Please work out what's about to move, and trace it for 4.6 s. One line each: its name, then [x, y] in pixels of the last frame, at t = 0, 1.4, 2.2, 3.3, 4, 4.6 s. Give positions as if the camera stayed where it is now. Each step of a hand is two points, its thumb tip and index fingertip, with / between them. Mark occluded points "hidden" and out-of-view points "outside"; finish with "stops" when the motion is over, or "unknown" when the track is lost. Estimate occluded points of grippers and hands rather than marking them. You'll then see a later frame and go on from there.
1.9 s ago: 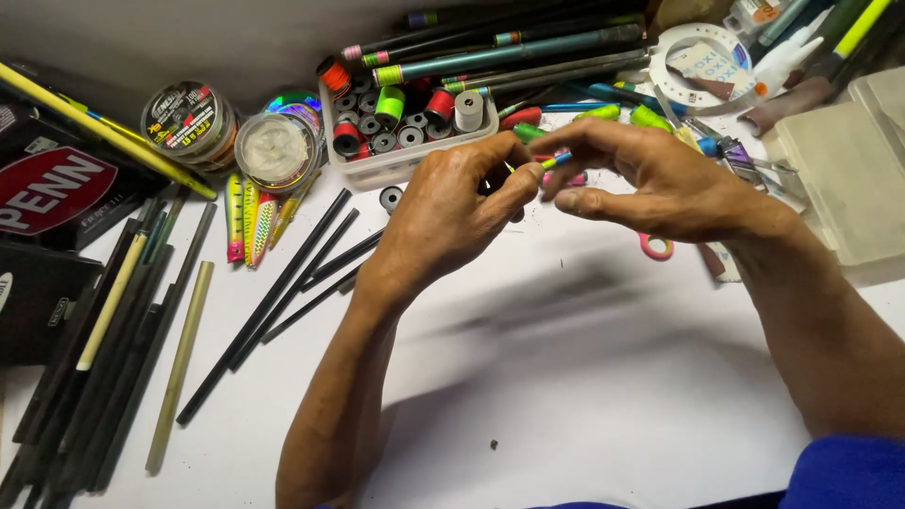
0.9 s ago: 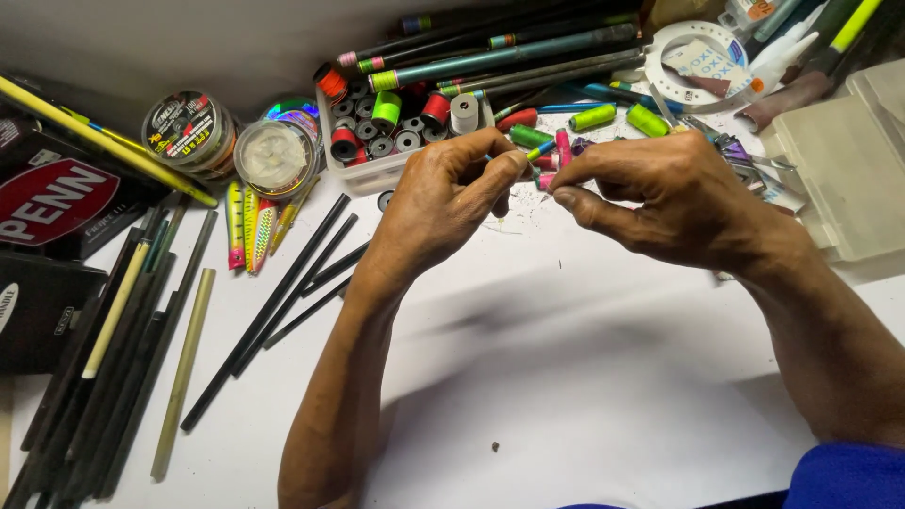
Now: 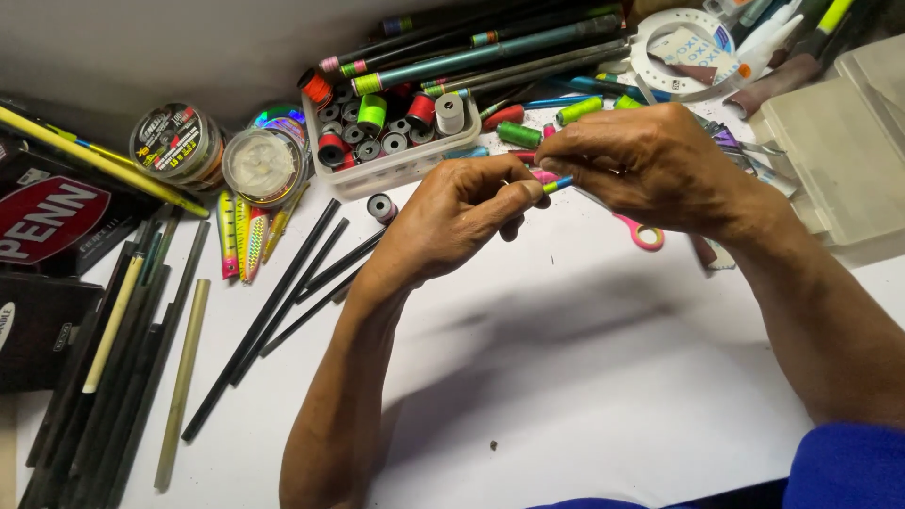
short black rod piece with colored thread bands: [547, 189] [516, 153] [527, 164] [536, 161] [521, 157] [514, 142]
left hand: [535, 188]/[537, 216] [506, 153]/[499, 185] [524, 171]/[517, 184] [523, 161]/[513, 196] [514, 159]/[506, 187] [504, 144]/[508, 171]
right hand: [554, 170]/[542, 155] [553, 188]/[539, 171] [549, 185]/[533, 168] [551, 167]/[557, 170] [552, 186]/[534, 168] [555, 176]/[539, 161]

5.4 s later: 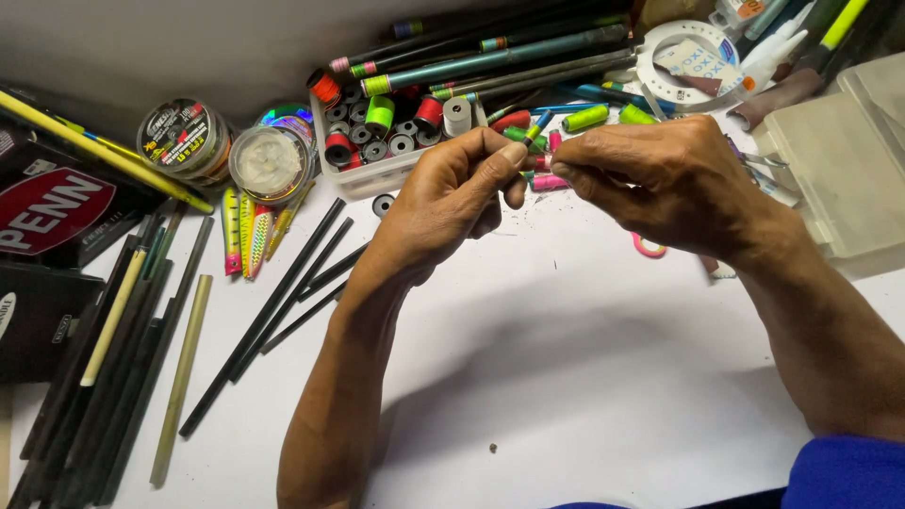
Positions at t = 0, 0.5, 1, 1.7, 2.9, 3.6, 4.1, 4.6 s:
left hand: [518, 148]/[520, 172] [525, 150]/[523, 175] [521, 145]/[537, 175] [528, 141]/[513, 180] [530, 150]/[526, 180] [538, 149]/[546, 152] [537, 154]/[544, 154] [529, 148]/[542, 144]
right hand: [568, 174]/[562, 159] [576, 165]/[565, 151] [569, 169]/[560, 151] [567, 173]/[561, 165] [572, 164]/[562, 143] [567, 163]/[549, 146] [570, 160]/[553, 142] [583, 152]/[565, 147]

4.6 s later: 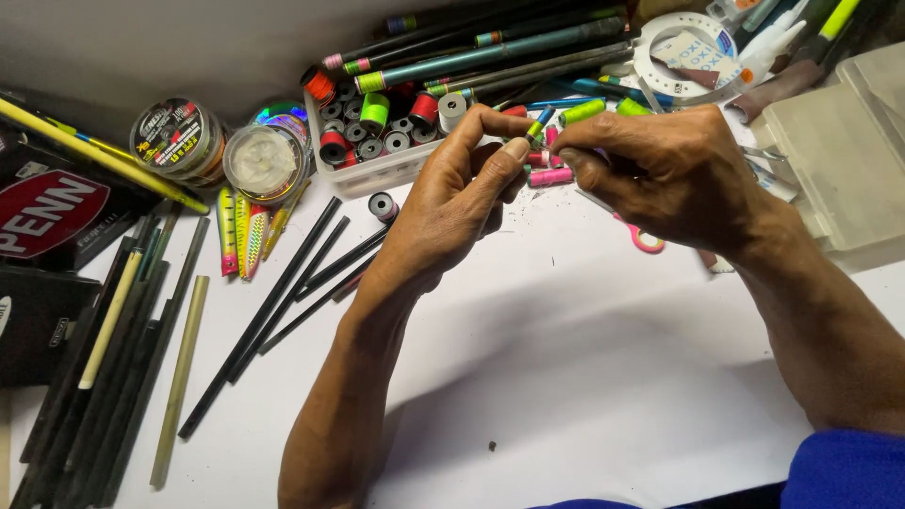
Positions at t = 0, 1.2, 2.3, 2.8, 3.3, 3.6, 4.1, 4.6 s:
left hand: [522, 145]/[536, 141] [523, 150]/[518, 167] [518, 147]/[513, 172] [526, 153]/[516, 170] [516, 148]/[519, 177] [517, 147]/[521, 178] [526, 153]/[506, 171] [517, 149]/[514, 171]
right hand: [578, 148]/[560, 143] [575, 151]/[567, 142] [578, 142]/[570, 142] [578, 139]/[567, 138] [581, 135]/[569, 136] stops

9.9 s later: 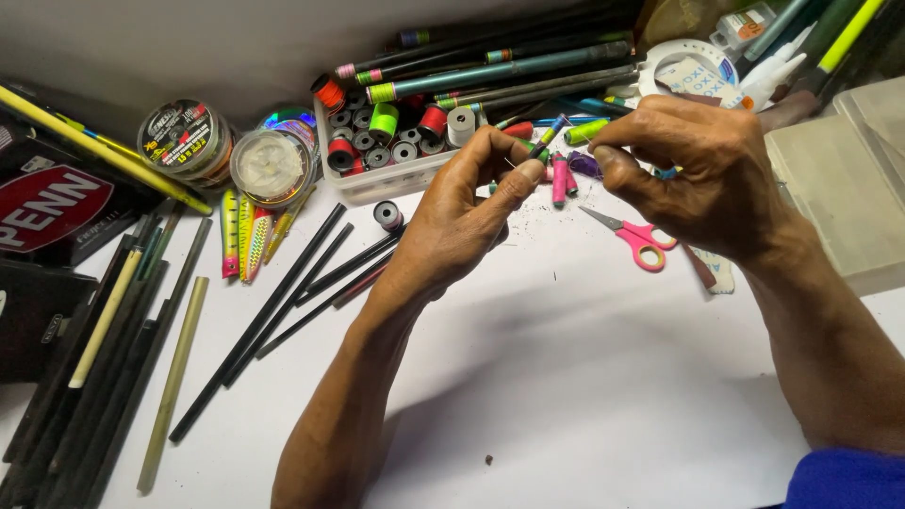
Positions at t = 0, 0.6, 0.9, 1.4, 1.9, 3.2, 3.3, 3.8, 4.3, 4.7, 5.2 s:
left hand: [539, 166]/[529, 176] [535, 158]/[538, 188] [539, 164]/[536, 179] [533, 155]/[557, 186] [535, 160]/[531, 183] [532, 156]/[554, 186] [540, 163]/[537, 185] [543, 165]/[537, 189] [536, 162]/[542, 190] [542, 166]/[535, 192] [536, 157]/[556, 191]

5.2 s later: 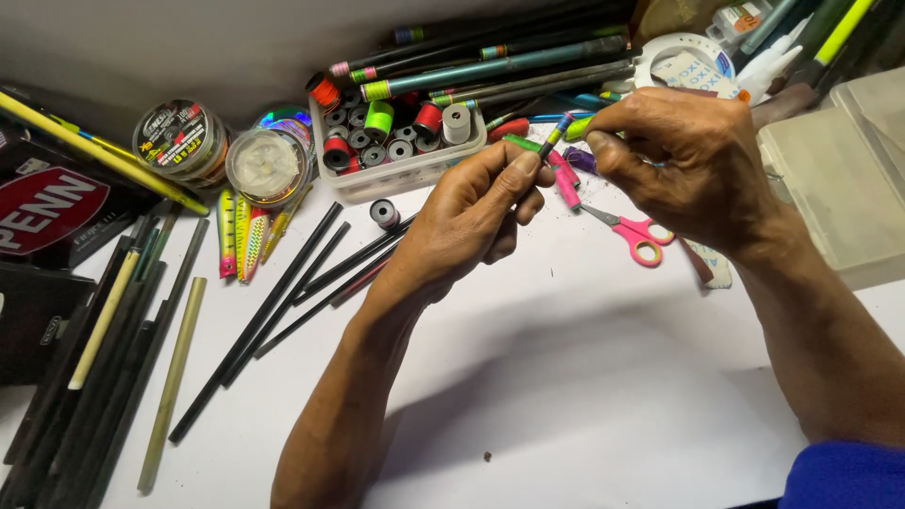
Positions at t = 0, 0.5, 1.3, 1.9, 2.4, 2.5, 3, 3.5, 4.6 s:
pink thread spool: [567, 188] [562, 195] [565, 194] [561, 196] [563, 195] [564, 194] [565, 194] [560, 201] [541, 201]
left hand: [528, 152]/[549, 186] [527, 149]/[550, 181] [530, 154]/[554, 181] [524, 149]/[548, 178] [529, 154]/[533, 178] [524, 150]/[544, 175] [525, 148]/[551, 178] [530, 153]/[541, 178] [518, 146]/[549, 177]
right hand: [595, 132]/[593, 137] [601, 127]/[601, 143] [591, 140]/[582, 147] [590, 138]/[584, 149] [591, 139]/[584, 151] [593, 138]/[586, 150] [590, 143]/[582, 148] [583, 147]/[578, 153] [578, 150]/[569, 151]

